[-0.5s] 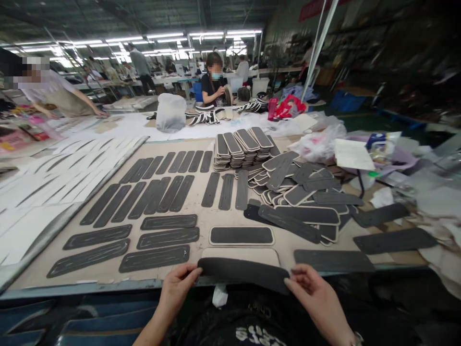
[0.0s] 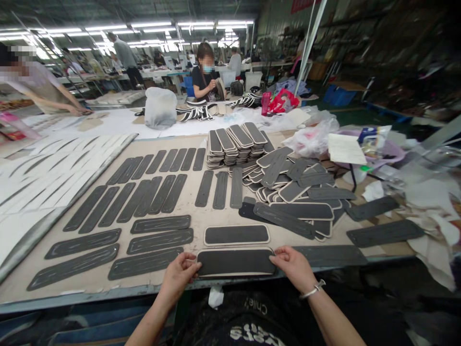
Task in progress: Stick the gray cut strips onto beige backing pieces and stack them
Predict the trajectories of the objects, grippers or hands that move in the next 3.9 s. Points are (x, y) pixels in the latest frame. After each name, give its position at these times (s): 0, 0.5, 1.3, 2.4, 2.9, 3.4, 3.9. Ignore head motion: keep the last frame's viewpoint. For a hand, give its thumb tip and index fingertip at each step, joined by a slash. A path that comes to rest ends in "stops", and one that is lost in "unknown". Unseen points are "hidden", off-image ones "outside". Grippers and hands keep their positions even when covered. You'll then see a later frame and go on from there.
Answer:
left hand: (202, 262)/(195, 259) (201, 262)/(194, 260) (201, 260)/(193, 263) (200, 263)/(194, 261) (203, 261)/(199, 260) (202, 260)/(201, 246) (223, 260)/(224, 240)
right hand: (272, 257)/(275, 257) (269, 257)/(273, 260) (269, 255)/(272, 258) (269, 257)/(273, 258) (246, 269)/(245, 246) (260, 269)/(260, 242) (259, 268)/(261, 241)

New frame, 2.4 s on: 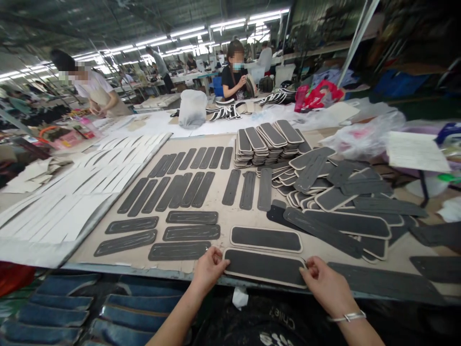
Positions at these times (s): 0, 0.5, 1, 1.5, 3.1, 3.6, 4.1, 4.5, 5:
gray cut strip: (264, 266) (259, 265) (258, 265) (263, 262) (271, 260) (289, 258) (312, 255) (356, 221) (348, 219)
beige backing piece: (264, 278) (264, 278) (264, 278) (264, 278) (278, 267) (299, 265) (326, 263) (367, 225) (353, 221)
left hand: (227, 260)/(221, 257) (231, 259)/(226, 257) (230, 258)/(227, 244) (251, 262)/(252, 242) (259, 275)/(262, 252) unknown
right hand: (303, 268)/(307, 270) (277, 277)/(277, 252) (291, 280)/(292, 250) (289, 279)/(293, 249) (297, 282)/(301, 256) (288, 236)/(285, 220) (394, 267)/(384, 258) (427, 236)/(426, 233) (401, 230)/(406, 230)

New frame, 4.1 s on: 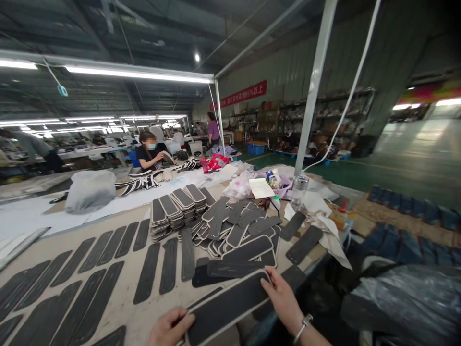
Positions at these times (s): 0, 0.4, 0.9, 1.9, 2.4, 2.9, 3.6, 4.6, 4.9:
gray cut strip: (228, 307) (252, 249) (251, 248) (254, 253) stops
beige backing piece: (228, 309) (252, 250) (252, 249) (254, 255) stops
gray cut strip: (235, 269) (235, 269) (235, 269) (242, 275) (243, 275) (242, 272) (216, 313) outside outside
left hand: (199, 304)/(192, 318) (229, 246)/(228, 253) (230, 241)/(229, 238) (207, 283)/(210, 281) (209, 283)/(212, 283) (213, 279)/(213, 281) outside outside outside
right hand: (263, 278)/(261, 273) (278, 239)/(278, 237) (274, 240)/(276, 239) (285, 284)/(284, 275) (287, 308)/(284, 298) (287, 311)/(283, 299) (261, 319)/(257, 312) (230, 332)/(234, 335) (230, 335)/(234, 338)

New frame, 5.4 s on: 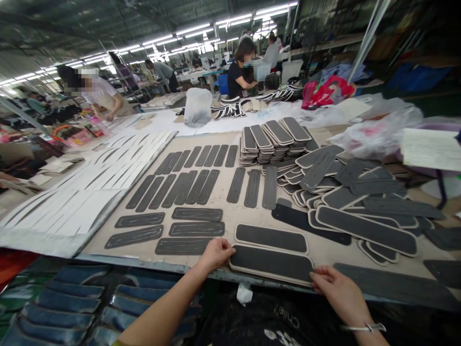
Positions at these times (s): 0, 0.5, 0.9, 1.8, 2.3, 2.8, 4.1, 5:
gray cut strip: (271, 262) (268, 261) (268, 262) (271, 264) (267, 262) (268, 262) (272, 264) (350, 234)
beige backing piece: (271, 275) (271, 275) (271, 275) (271, 275) (271, 275) (271, 275) (273, 270) (353, 236)
left hand: (234, 250)/(231, 254) (236, 249)/(230, 255) (236, 249)/(230, 254) (236, 251)/(229, 252) (237, 250)/(229, 251) (237, 251)/(229, 251) (236, 255)/(234, 253) (316, 214)/(308, 212)
right hand: (311, 272)/(312, 275) (313, 271)/(314, 274) (313, 272)/(315, 273) (311, 274)/(315, 276) (313, 274)/(314, 275) (325, 274)/(321, 271) (308, 273)/(314, 257) (425, 245)/(407, 245)

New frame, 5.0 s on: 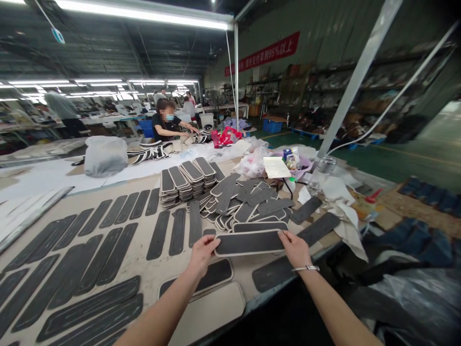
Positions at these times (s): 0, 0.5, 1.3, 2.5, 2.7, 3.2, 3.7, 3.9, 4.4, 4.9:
gray cut strip: (250, 243) (260, 238) stops
beige backing piece: (250, 245) (260, 240) stops
gray cut strip: (275, 274) (275, 274) (275, 274) (279, 273) (277, 272) (264, 279) (205, 323) (199, 324) (187, 333) (193, 318)
left hand: (221, 239)/(219, 238) (197, 275)/(198, 264) outside/(186, 319) (166, 345)/(171, 327) outside/(165, 332) (163, 334)/(174, 320) (162, 343)/(178, 340) outside outside (150, 339)/outside
right hand: (280, 232)/(278, 235) (281, 231)/(284, 223) (301, 291)/(297, 279) (259, 294)/(264, 299) (261, 294)/(265, 302) (283, 298)/(288, 288) (227, 320)/(230, 314) (233, 309)/(231, 308) (235, 309)/(239, 319) (233, 296)/(241, 309)

